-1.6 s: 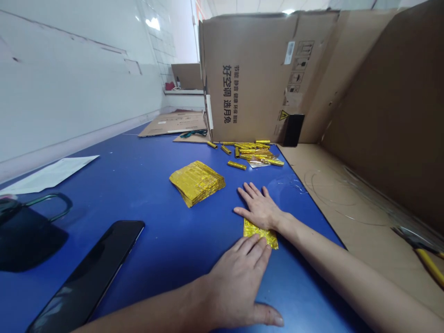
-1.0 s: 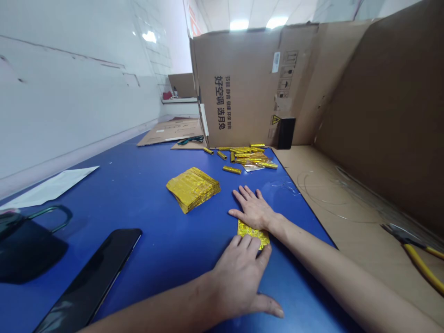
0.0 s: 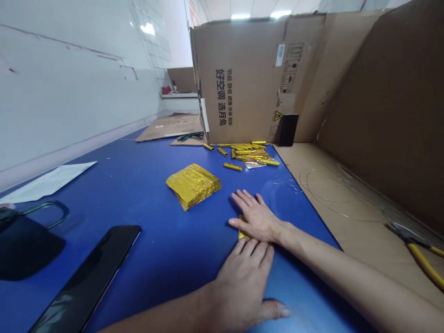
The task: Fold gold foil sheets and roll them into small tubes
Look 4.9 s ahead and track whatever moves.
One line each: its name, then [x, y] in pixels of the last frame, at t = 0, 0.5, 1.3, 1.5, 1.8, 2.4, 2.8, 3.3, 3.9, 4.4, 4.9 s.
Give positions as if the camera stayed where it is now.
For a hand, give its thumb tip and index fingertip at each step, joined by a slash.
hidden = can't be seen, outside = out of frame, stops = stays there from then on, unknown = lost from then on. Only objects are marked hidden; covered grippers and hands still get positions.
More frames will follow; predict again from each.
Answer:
gold foil sheet: [244, 231] [254, 231] [254, 233] [255, 233] [255, 233] [254, 232] [260, 233] [255, 231] stops
left hand: [295, 318]/[276, 247] [294, 316]/[275, 246] outside/[278, 258] unknown

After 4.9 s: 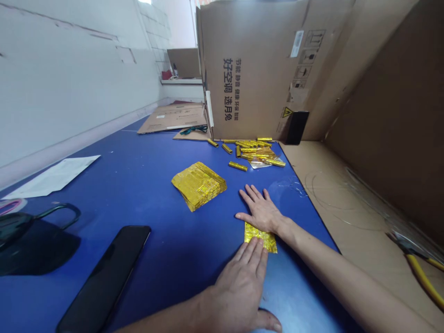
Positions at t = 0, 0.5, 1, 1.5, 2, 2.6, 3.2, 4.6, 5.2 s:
left hand: outside/[267, 251] outside/[281, 252] outside/[282, 254] [296, 315]/[278, 250] [257, 252]/[260, 254] [256, 247]/[256, 249] [257, 247]/[255, 248] [254, 249]/[256, 248] [255, 245]/[253, 249]

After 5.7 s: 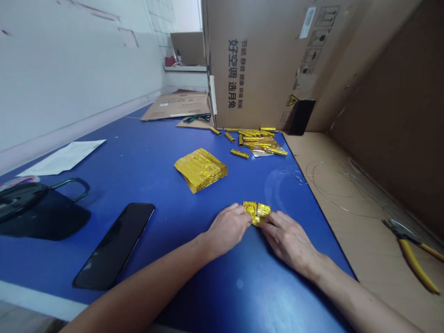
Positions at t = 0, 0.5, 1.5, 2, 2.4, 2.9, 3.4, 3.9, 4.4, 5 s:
left hand: [249, 222]/[249, 227] [247, 224]/[247, 229] [245, 221]/[247, 224] [245, 221]/[247, 220] [244, 221]/[249, 214] [244, 221]/[251, 212] [244, 222]/[260, 210] [245, 226]/[266, 221] [246, 226]/[265, 223] [246, 227]/[267, 224]
right hand: [265, 229]/[257, 227] [265, 227]/[261, 230] [267, 223]/[265, 228] [269, 224]/[266, 228] [269, 223]/[267, 227] [267, 222]/[263, 220] [267, 224]/[260, 219] [267, 223]/[261, 216] [270, 221]/[263, 202] [271, 227]/[264, 224]

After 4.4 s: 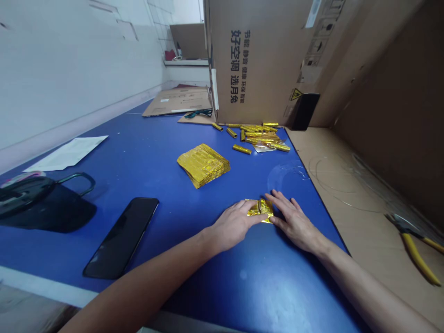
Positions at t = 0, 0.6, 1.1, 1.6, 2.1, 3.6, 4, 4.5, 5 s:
gold foil sheet: [261, 210] [261, 211] [261, 208] [260, 206] [261, 211] [260, 225] [261, 229] [260, 230] [261, 219]
left hand: [249, 220]/[268, 217] [249, 221]/[269, 218] [252, 222]/[268, 216] [253, 217]/[265, 215] [253, 213]/[258, 211] [253, 218]/[252, 225] [252, 223]/[255, 228] [254, 225]/[255, 230] [254, 219]/[252, 219]
right hand: [273, 215]/[266, 197] [274, 221]/[266, 218] [273, 216]/[268, 219] [272, 217]/[263, 217] [273, 211]/[264, 214] [275, 217]/[273, 224] [274, 217]/[272, 224] [274, 218]/[273, 224] [274, 214]/[273, 220]

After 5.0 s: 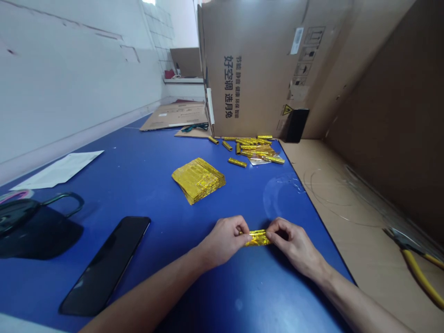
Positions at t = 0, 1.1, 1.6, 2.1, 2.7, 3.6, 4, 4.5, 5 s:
gold foil sheet: [257, 238] [256, 232] [256, 239] [256, 234] [254, 227] [256, 234] [251, 233] [247, 223] [248, 217]
left hand: [250, 238]/[248, 238] [250, 225]/[247, 220] [251, 230]/[250, 233] [251, 226]/[250, 228] [246, 218]/[244, 222] [249, 221]/[247, 225] [246, 219]/[243, 222] [252, 214]/[251, 217] [251, 208]/[249, 209]
right hand: [271, 232]/[270, 239] [267, 231]/[264, 240] [264, 234]/[259, 239] [263, 231]/[264, 245] [262, 235]/[269, 243] [265, 234]/[266, 248] [262, 237]/[266, 253] [257, 255]/[246, 233] [249, 266]/[247, 227]

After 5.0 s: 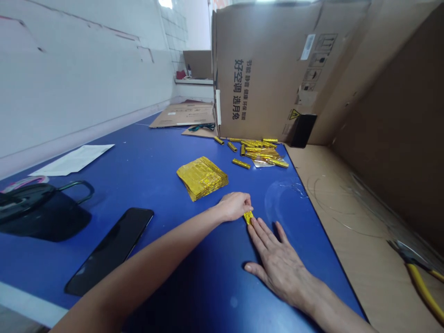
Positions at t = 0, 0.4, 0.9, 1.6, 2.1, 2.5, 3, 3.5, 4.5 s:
gold foil sheet: [248, 217] [249, 218] [250, 217] [253, 222] [254, 222] [251, 221] [253, 221] [249, 219] [258, 221]
left hand: [252, 209]/[250, 210] [249, 210]/[250, 212] [251, 245]/[254, 218] [254, 246]/[253, 217] [251, 262]/[250, 225] [249, 257]/[250, 224] [252, 260]/[249, 222] [279, 274]/[264, 222] [258, 292]/[253, 232]
right hand: [246, 265]/[247, 227] [246, 265]/[248, 227] [248, 265]/[249, 228] [255, 264]/[254, 230] [268, 250]/[264, 222] [239, 252]/[247, 220] [256, 254]/[260, 224] [259, 253]/[260, 223] [245, 267]/[245, 223]

